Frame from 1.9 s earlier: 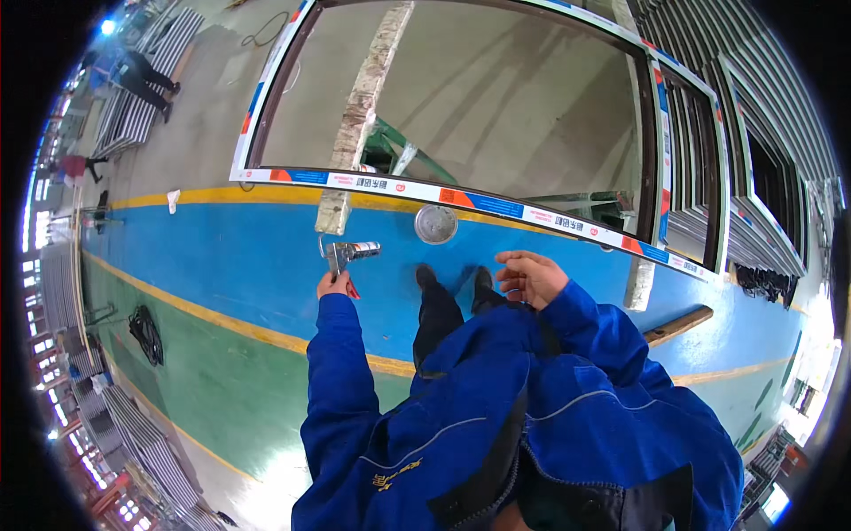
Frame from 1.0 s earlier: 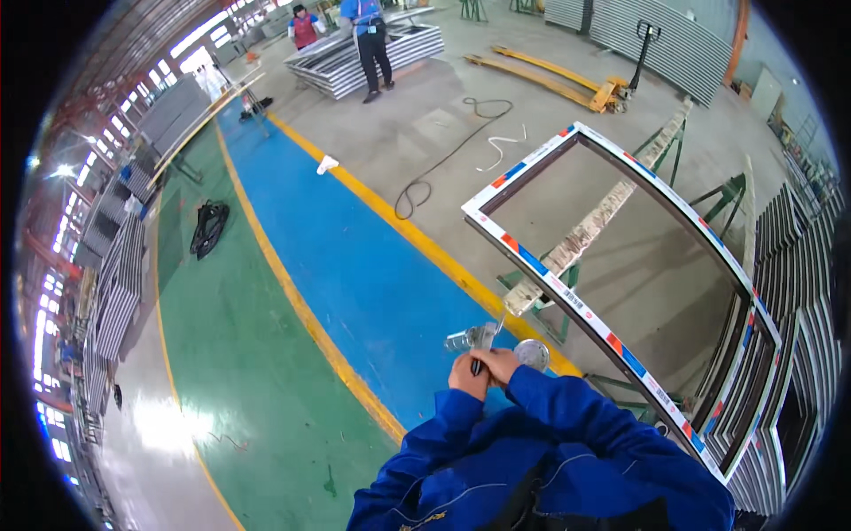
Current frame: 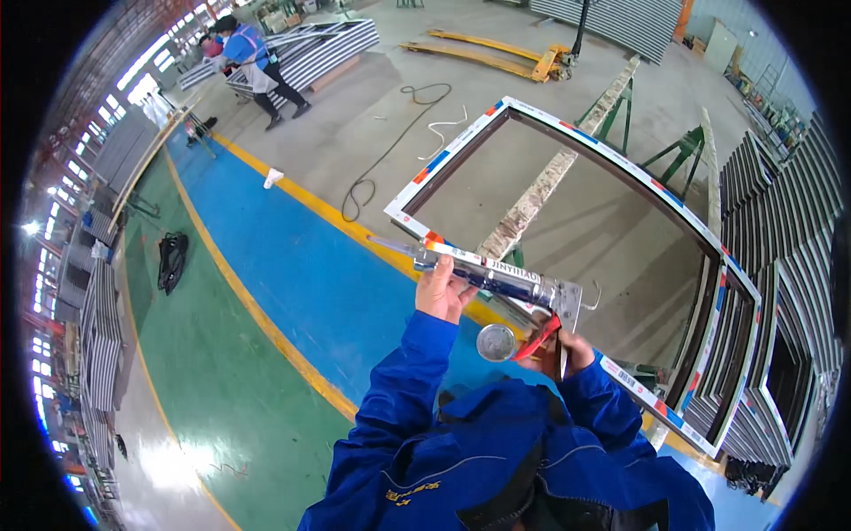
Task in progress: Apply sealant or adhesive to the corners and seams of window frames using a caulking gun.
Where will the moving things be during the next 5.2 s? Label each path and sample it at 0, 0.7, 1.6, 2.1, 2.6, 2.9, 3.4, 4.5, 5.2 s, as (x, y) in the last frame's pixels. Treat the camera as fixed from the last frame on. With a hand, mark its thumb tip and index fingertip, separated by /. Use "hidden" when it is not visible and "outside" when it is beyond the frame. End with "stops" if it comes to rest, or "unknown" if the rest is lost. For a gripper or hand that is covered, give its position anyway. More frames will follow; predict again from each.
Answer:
metal caulking gun with red trigger and sealant cartridge: (508, 281) (535, 251) (495, 223) stops
left hand: (441, 258)/(457, 253) (478, 224)/(495, 228) (449, 210)/(461, 219) (445, 209)/(458, 219) (443, 214)/(455, 222) (443, 215)/(453, 223) (446, 214)/(455, 221) (450, 218)/(459, 224) (449, 214)/(462, 220)
right hand: (566, 332)/(536, 315) (580, 302)/(561, 288) (538, 250)/(521, 245) (534, 244)/(516, 241) (533, 242)/(515, 243) (528, 243)/(513, 248) (528, 246)/(515, 254) (531, 245)/(519, 256) (530, 238)/(521, 250)

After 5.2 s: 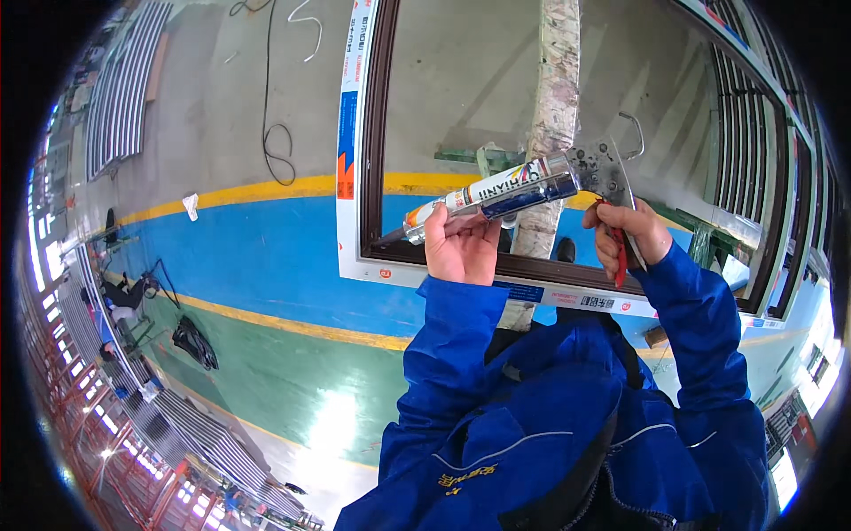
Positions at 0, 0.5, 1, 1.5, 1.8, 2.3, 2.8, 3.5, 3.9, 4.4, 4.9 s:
metal caulking gun with red trigger and sealant cartridge: (527, 189) (529, 188) (519, 261) (629, 128) (553, 51) outside outside outside outside outside outside
left hand: (436, 204)/(461, 195) (424, 205)/(451, 190) (435, 272)/(471, 259) (334, 314)/(352, 314) (286, 306)/(299, 308) (278, 315)/(292, 318) (278, 302)/(293, 304) (293, 297)/(305, 301) (291, 294)/(303, 298) stops
right hand: (605, 207)/(591, 226) (616, 234)/(595, 234) (579, 326)/(567, 314) (643, 240)/(628, 200) (568, 113)/(550, 101) (516, 40)/(503, 32) (513, 34)/(500, 35) (514, 39)/(502, 37) (515, 39)/(503, 36) (517, 43)/(504, 40) (529, 42)/(513, 39)

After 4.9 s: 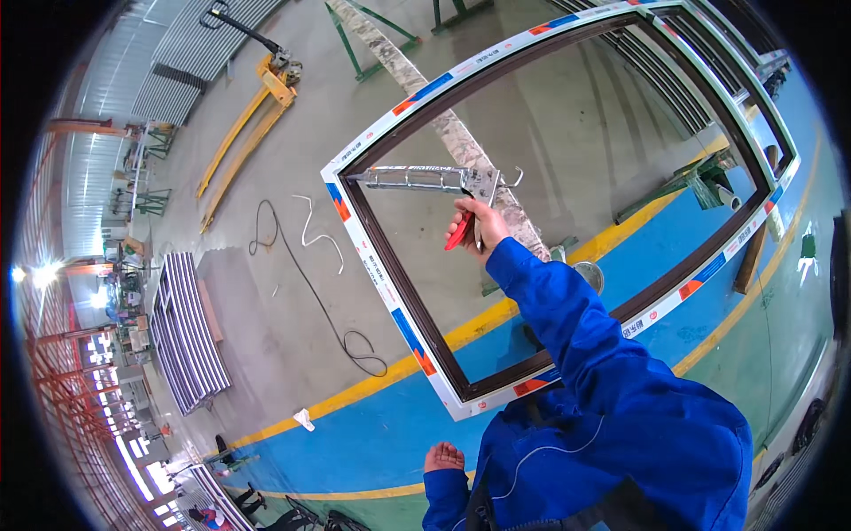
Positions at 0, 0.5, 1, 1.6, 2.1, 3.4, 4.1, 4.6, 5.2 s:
metal caulking gun with red trigger and sealant cartridge: (432, 179) (427, 176) (424, 170) (373, 164) (558, 377) (721, 303) (744, 240) (735, 209) (697, 188)
left hand: (429, 448)/(439, 446) (431, 445)/(441, 443) (431, 446)/(441, 445) (424, 442)/(433, 440) (559, 458)/(544, 414) (669, 384)/(670, 347) (715, 349)/(704, 306) (700, 317)/(690, 277) (677, 236)/(677, 220)
right hand: (466, 201)/(457, 206) (457, 200)/(453, 204) (451, 198)/(447, 203) (404, 195)/(412, 185) (574, 428)/(592, 396) (769, 269)/(752, 264) (771, 162)/(763, 170) (769, 160)/(755, 143) (775, 242)/(773, 234)

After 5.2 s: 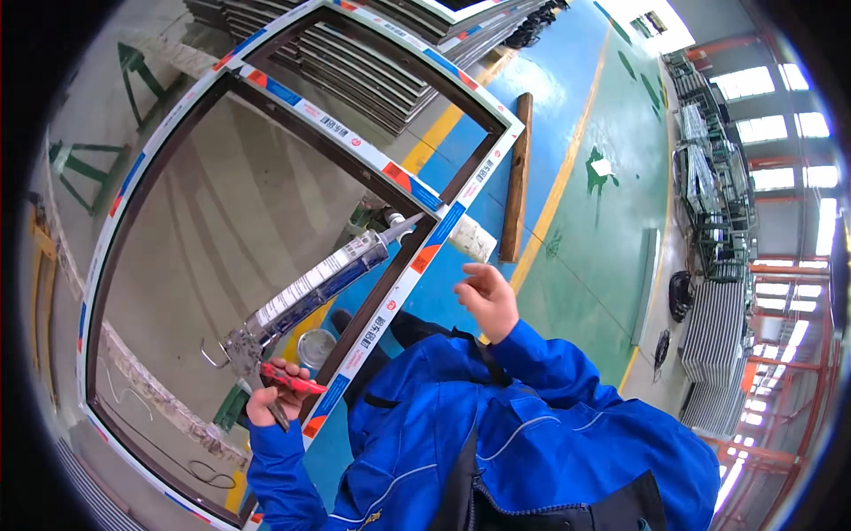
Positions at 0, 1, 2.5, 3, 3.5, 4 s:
metal caulking gun with red trigger and sealant cartridge: (299, 299) (299, 296) (330, 278) (328, 278) stops
left hand: (270, 393)/(279, 358) (266, 385)/(275, 357) (290, 332)/(300, 338) (289, 334)/(298, 340) stops
right hand: (460, 286)/(462, 270) (443, 289)/(434, 284) (467, 310)/(464, 313) stops

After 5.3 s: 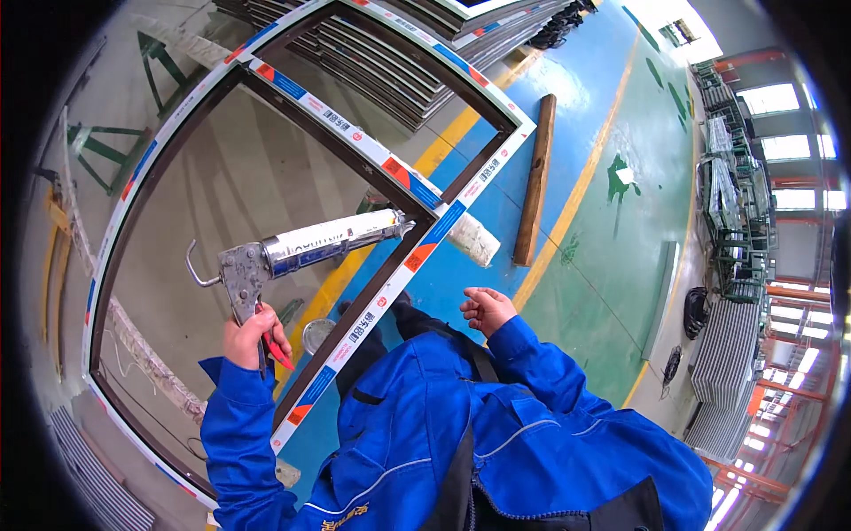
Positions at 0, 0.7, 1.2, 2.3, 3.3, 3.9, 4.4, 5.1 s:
metal caulking gun with red trigger and sealant cartridge: (306, 247) (313, 223) (177, 223) (210, 157) (211, 162) (207, 161) (209, 160) (197, 162)
left hand: (264, 311)/(270, 316) (267, 295)/(269, 301) (191, 315)/(186, 290) (228, 206)/(226, 193) (223, 205)/(230, 203) (220, 206)/(226, 205) (220, 208)/(226, 208) (209, 201)/(216, 202)
right hand: (471, 290)/(468, 293) (491, 266)/(483, 268) (393, 157)/(399, 142) (356, 139)/(382, 113) stops

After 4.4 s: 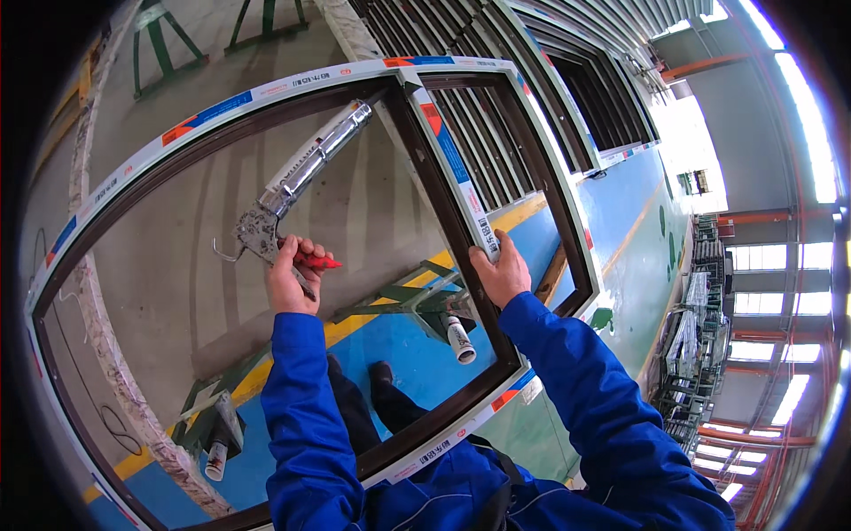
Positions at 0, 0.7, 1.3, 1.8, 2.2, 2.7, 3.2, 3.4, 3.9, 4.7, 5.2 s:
metal caulking gun with red trigger and sealant cartridge: (303, 169) (294, 165) (296, 156) (298, 154) (306, 116) (335, 61) (352, 234) (489, 331) (579, 336) (638, 328) (637, 302)
left hand: (289, 239)/(298, 243) (288, 228)/(295, 234) (283, 223)/(290, 229) (287, 224)/(292, 229) (289, 183)/(285, 193) (311, 128)/(300, 142) (380, 415)/(339, 359) (513, 405)/(487, 391) (590, 405)/(575, 388) (655, 355)/(641, 344) (644, 321)/(631, 301)
right hand: (477, 250)/(500, 234) (476, 251)/(498, 235) (473, 251)/(498, 234) (470, 252)/(495, 234) (466, 253)/(493, 233) (463, 254)/(492, 234) (477, 252)/(496, 228) (515, 374)/(498, 288) (614, 369)/(582, 348) (645, 313)/(629, 317) (648, 308)/(623, 306)

